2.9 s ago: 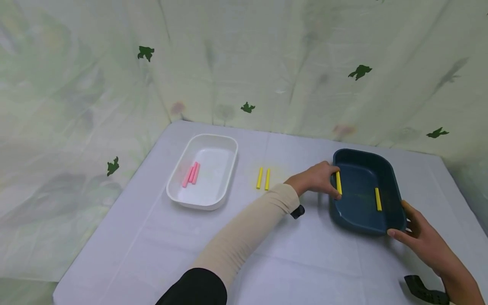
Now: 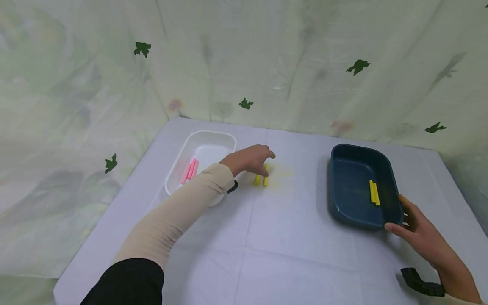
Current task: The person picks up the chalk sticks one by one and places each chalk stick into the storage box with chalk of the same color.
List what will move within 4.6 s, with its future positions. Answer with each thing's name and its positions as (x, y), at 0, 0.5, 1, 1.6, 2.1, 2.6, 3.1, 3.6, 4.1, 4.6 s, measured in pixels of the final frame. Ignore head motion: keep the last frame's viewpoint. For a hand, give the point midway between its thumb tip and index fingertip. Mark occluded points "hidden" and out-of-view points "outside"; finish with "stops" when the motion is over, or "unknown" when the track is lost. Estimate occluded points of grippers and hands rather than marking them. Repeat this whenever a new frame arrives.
yellow chalk stick: (266, 177) (266, 176) (266, 176) (266, 175) (267, 167) (270, 163) (284, 154) (290, 145) (309, 157) (315, 162)
left hand: (264, 167) (260, 174) (259, 178) (259, 178) (260, 168) (263, 163) (277, 156) (285, 147) (303, 158) (309, 164)

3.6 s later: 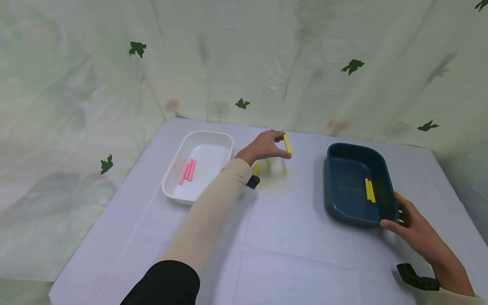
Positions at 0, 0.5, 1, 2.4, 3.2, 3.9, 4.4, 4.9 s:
yellow chalk stick: (287, 144) (305, 156) (312, 161) (333, 175) (332, 176) (364, 190) stops
left hand: (281, 146) (299, 157) (305, 163) (327, 176) (327, 176) (293, 167) (255, 164) (247, 179)

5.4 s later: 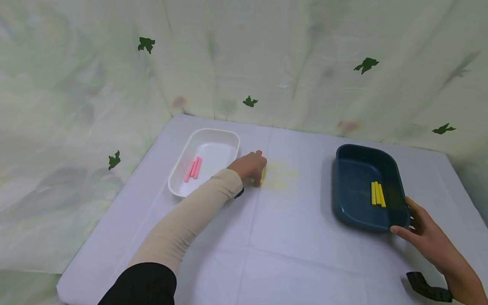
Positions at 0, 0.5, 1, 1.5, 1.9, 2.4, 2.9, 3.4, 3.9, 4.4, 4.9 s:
yellow chalk stick: (263, 175) (267, 167) (272, 160) (278, 156) (284, 153) (295, 149) (304, 149) (322, 157) (331, 166) (341, 177) (341, 179)
left hand: (251, 178) (257, 171) (265, 161) (272, 156) (278, 153) (288, 150) (298, 150) (315, 158) (324, 166) (335, 177) (336, 179)

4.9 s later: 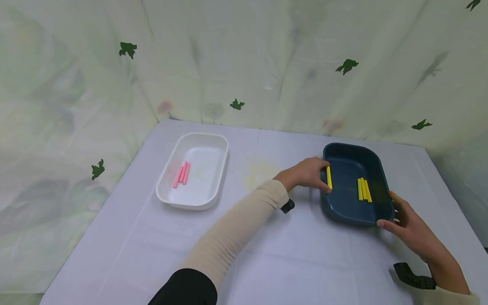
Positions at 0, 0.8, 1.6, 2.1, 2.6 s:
yellow chalk stick: (329, 177) (329, 177) (356, 191) stops
left hand: (323, 178) (323, 178) (323, 176) (310, 177) (275, 196)

